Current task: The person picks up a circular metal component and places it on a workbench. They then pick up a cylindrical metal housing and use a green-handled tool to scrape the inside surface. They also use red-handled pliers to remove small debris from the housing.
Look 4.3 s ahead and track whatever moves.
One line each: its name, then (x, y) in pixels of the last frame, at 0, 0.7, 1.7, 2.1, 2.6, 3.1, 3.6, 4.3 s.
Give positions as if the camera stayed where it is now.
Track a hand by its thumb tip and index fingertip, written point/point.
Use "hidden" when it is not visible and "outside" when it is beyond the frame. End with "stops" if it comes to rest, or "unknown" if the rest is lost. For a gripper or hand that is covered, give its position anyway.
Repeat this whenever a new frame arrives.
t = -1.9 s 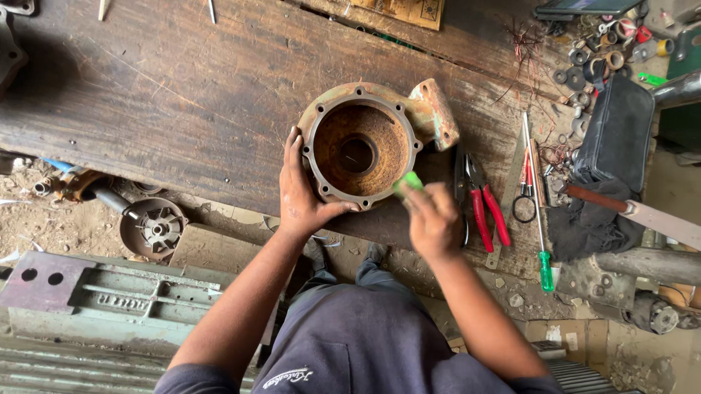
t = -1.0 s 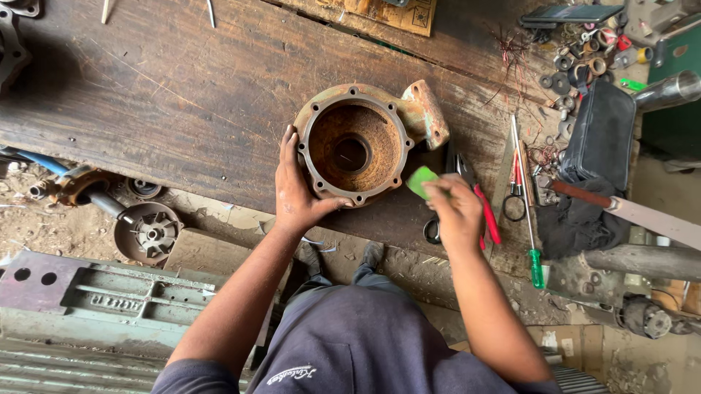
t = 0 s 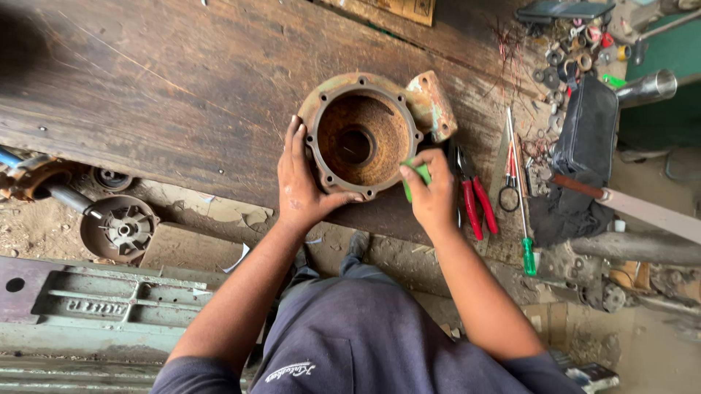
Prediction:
rusty metal pump housing: (361, 137) (361, 136) (329, 141) stops
green sandpaper piece: (415, 177) (414, 171) (400, 128) (398, 128) (397, 126) (396, 122) stops
left hand: (361, 200)/(296, 126) (361, 196)/(297, 126) (327, 214)/(281, 183) (305, 171)/(265, 123) stops
right hand: (403, 172)/(414, 169) (402, 166)/(416, 167) (387, 125)/(396, 110) (385, 126)/(400, 114) (388, 130)/(403, 119) (386, 129)/(402, 117) stops

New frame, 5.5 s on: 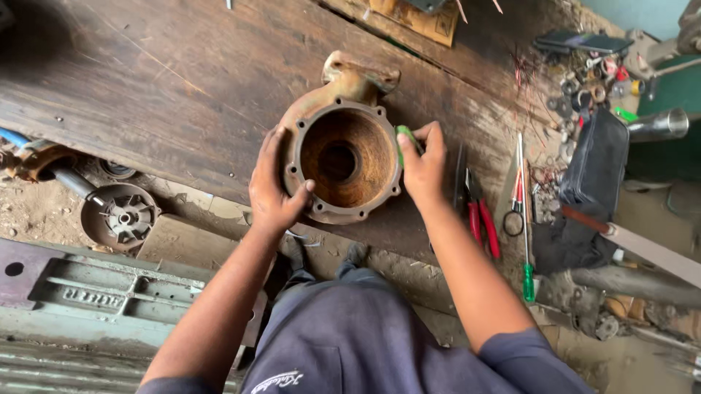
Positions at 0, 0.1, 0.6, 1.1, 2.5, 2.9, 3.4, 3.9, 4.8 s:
green sandpaper piece: (406, 140) (404, 154) (402, 141) (408, 143) (397, 133) (398, 134) (395, 143) (392, 142) (413, 169)
left hand: (314, 178)/(280, 130) (312, 178)/(279, 129) (309, 176)/(275, 129) (312, 174)/(280, 126) (309, 174)/(277, 126) (310, 177)/(277, 128) (313, 177)/(278, 130) (312, 177)/(279, 129) (316, 164)/(282, 113)
right hand: (403, 139)/(416, 145) (401, 142)/(413, 147) (399, 135)/(413, 142) (403, 141)/(414, 140) (398, 134)/(412, 140) (400, 137)/(410, 142) (397, 141)/(408, 146) (394, 145)/(407, 149) (417, 160)/(418, 153)

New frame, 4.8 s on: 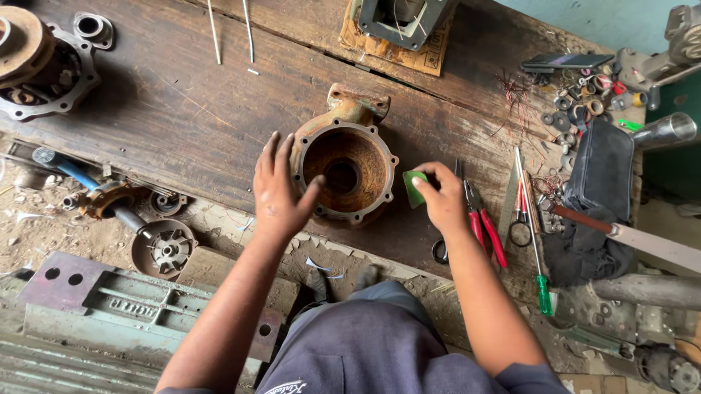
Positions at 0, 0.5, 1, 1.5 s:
green sandpaper piece: (414, 187) (390, 140) (387, 155) hidden
left hand: (319, 182)/(288, 138) (303, 160)/(297, 127) (306, 148)/(313, 121) (324, 138)/(321, 118)
right hand: (417, 179)/(418, 172) (380, 154)/(390, 141) (383, 159)/(394, 152) (384, 157)/(398, 149)

